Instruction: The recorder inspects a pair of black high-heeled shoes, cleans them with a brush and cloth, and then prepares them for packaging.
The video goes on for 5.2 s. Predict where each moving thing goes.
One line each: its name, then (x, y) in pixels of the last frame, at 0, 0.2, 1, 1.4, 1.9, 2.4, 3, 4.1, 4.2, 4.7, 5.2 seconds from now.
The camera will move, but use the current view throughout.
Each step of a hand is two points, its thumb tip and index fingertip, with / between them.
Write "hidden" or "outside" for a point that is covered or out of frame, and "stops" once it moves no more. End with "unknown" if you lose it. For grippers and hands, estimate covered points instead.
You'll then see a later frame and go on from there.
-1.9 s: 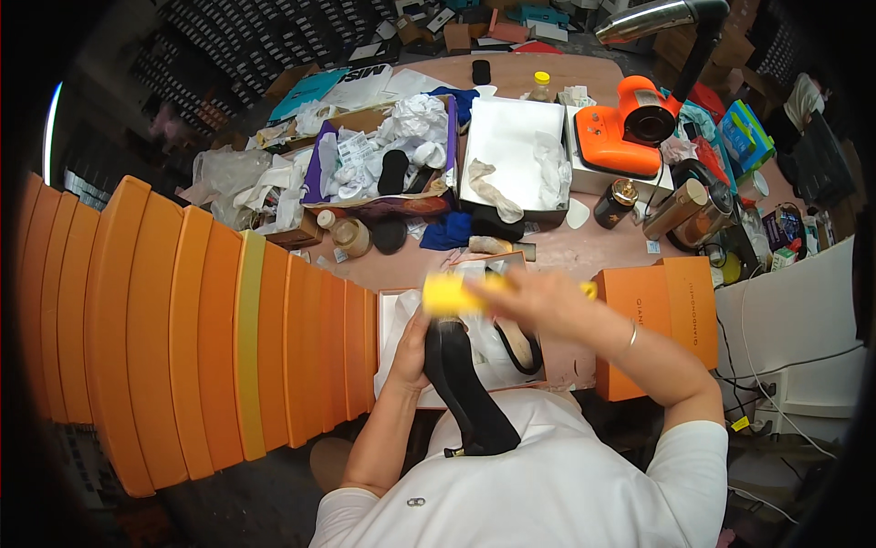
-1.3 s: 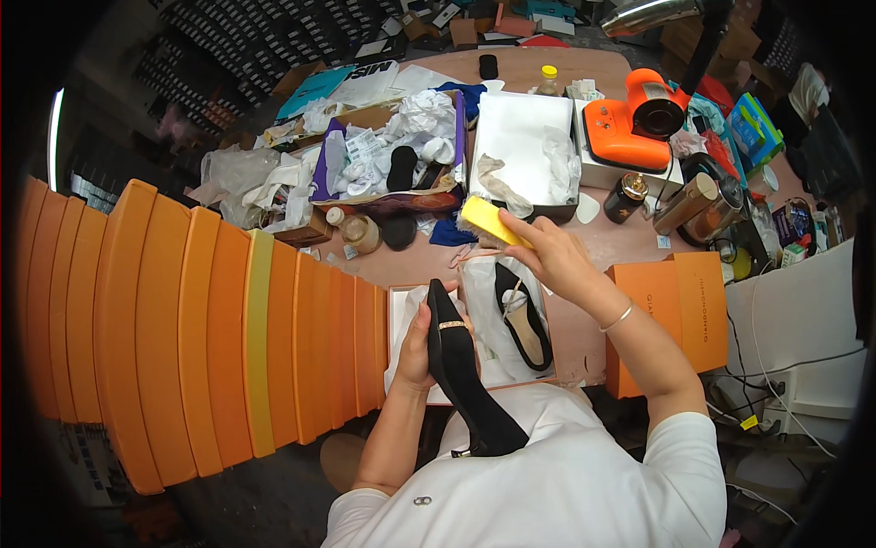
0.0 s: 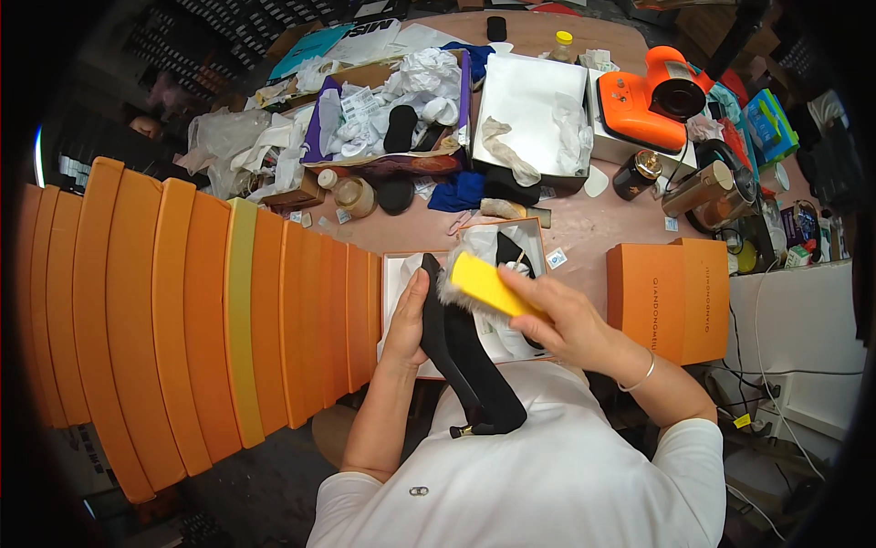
black high-heeled shoe with gold strap: (463, 356) (465, 354) (424, 377) (419, 375) (404, 316) (444, 297) (406, 266) (423, 310) (436, 322) (440, 350) (385, 340)
yellow shoe brush: (517, 299) (529, 303) (494, 333) (501, 343) (578, 280) stops
black cleaning sponge: (511, 189) (511, 189) (511, 189) (511, 189) (511, 189) (502, 181) (446, 232) (430, 316) (448, 268) (453, 322) (432, 371)
left hand: (420, 269)/(447, 264) (423, 273)/(446, 266) (418, 278)/(437, 267) (398, 291)/(433, 266) (454, 333)/(462, 296) (425, 314)/(486, 306) (410, 277)/(459, 276) (412, 312)/(464, 317) (416, 316)/(471, 320) (409, 320)/(468, 321) (378, 280)/(435, 280)
right hand: (512, 341)/(496, 292) (530, 334)/(511, 294) (499, 377)/(490, 286) (493, 386)/(489, 302) (570, 288)/(579, 251) (518, 197)/(518, 183) (460, 254)/(455, 227) (450, 312)/(436, 299) (461, 294)/(453, 280) (471, 331)/(449, 318) (457, 364)/(431, 353)

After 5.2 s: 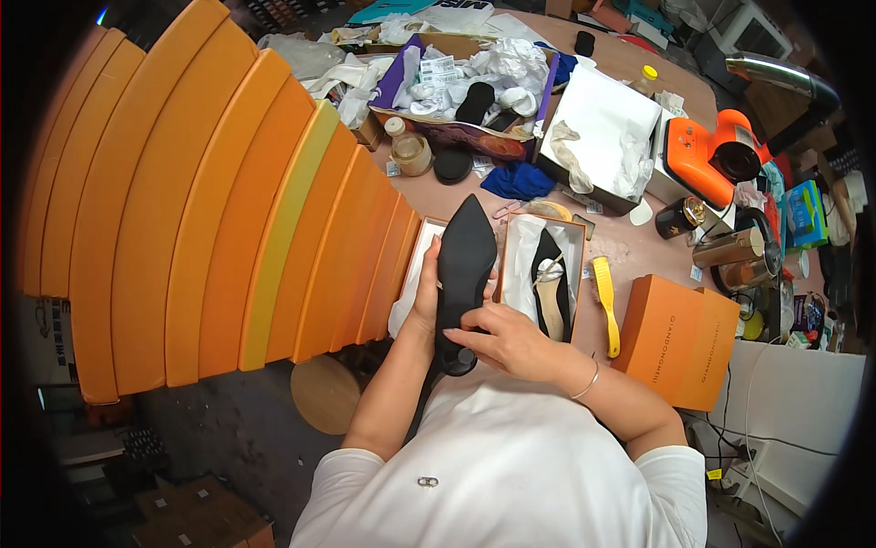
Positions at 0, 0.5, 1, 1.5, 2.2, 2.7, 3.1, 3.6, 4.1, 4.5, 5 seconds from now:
black high-heeled shoe with gold strap: (463, 281) (446, 268) (482, 242) stops
black high-heeled shoe with gold strap: (550, 285) (550, 285) (548, 284) (519, 338) (498, 335) (468, 311) (482, 317) (497, 314) (479, 269) (477, 285) (562, 300)
black cleaning sponge: (465, 337) (548, 326) (598, 321) (559, 267) (506, 318) (561, 241) (582, 225) (539, 242) (523, 305) (586, 269) (594, 218)
left hand: (426, 236)/(482, 252) (406, 230)/(433, 233) (558, 323)/(546, 321) (482, 321)/(518, 315) (475, 275)/(520, 285) (462, 253)/(503, 251) (483, 259)/(513, 271) (484, 252)/(516, 254) (443, 230)/(479, 221) (455, 257)/(477, 254) (521, 336)/(524, 281)
right hand: (483, 340)/(463, 321) (547, 342)/(542, 321) (602, 309)/(603, 297) (563, 257)/(553, 243) (538, 306)/(522, 291) (566, 254)/(573, 218) (587, 233)/(589, 202) (550, 266)/(551, 235) (523, 320)/(527, 288) (575, 300)/(592, 268) (544, 372)/(574, 315)

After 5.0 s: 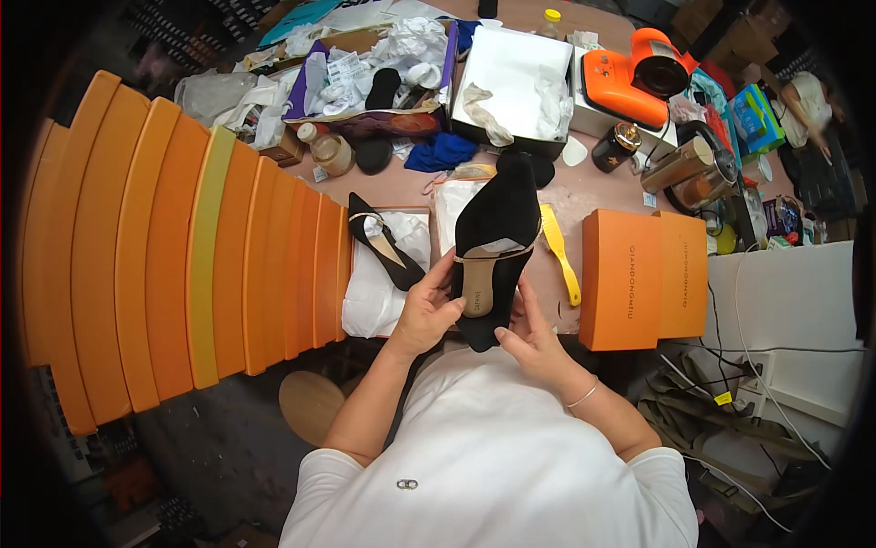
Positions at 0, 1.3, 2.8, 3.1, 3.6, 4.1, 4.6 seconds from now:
black high-heeled shoe with gold strap: (383, 245) (383, 245) (383, 245) (383, 245) (380, 249) (383, 295) (406, 402)
black high-heeled shoe with gold strap: (493, 253) (401, 323) (385, 381) (484, 245) (475, 258) stops
black cleaning sponge: (382, 89) (383, 94) (451, 392) (490, 317) (498, 277) (465, 309) (418, 381)
left hand: (464, 302)/(455, 246) (409, 271)/(437, 261) (373, 360)/(394, 353) (441, 303)/(450, 297) (383, 271)/(376, 256) (375, 334)/(367, 315) (409, 377)/(437, 370)
right hand: (499, 333)/(514, 267) (396, 91)/(378, 81) (443, 395)/(430, 386) (483, 335)/(481, 306) (476, 288)/(486, 257) (446, 336)/(441, 317) (416, 406)/(394, 390)

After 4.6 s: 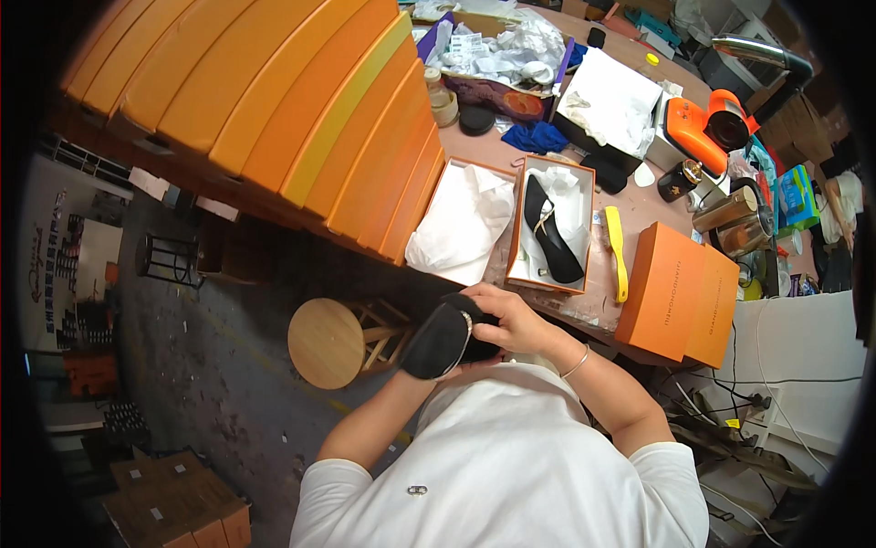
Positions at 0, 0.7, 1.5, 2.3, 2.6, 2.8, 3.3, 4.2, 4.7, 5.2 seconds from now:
black high-heeled shoe with gold strap: (449, 337) (453, 326) (422, 254) (429, 214) (460, 220) (457, 202) stops
black high-heeled shoe with gold strap: (550, 230) (550, 230) (550, 230) (550, 230) (542, 221) (542, 213) (687, 269) (677, 285) (685, 276) (545, 369)
black cleaning sponge: (472, 315) (510, 356) (633, 230) stops
white shoe dust bag: (564, 210) (564, 210) (564, 210) (564, 210) (564, 210) (564, 210) (551, 233) (436, 324) (432, 356) (512, 322)
left hand: (464, 310)/(490, 313) (453, 281)/(468, 279) (446, 248)/(476, 246) (449, 221)/(475, 228) (464, 235)/(493, 249) (432, 244)/(462, 255) (553, 191)/(545, 175) (387, 334)/(382, 323) (400, 323)/(401, 317) (473, 290)/(474, 283)
right hand: (473, 329)/(457, 306) (496, 340)/(483, 335) (559, 327)/(536, 315) (560, 337)/(568, 341) (542, 265)/(552, 248) (547, 256)/(556, 243) (674, 308)/(686, 299) (473, 323)/(463, 313) (630, 297)/(652, 266) (585, 415)/(556, 382)

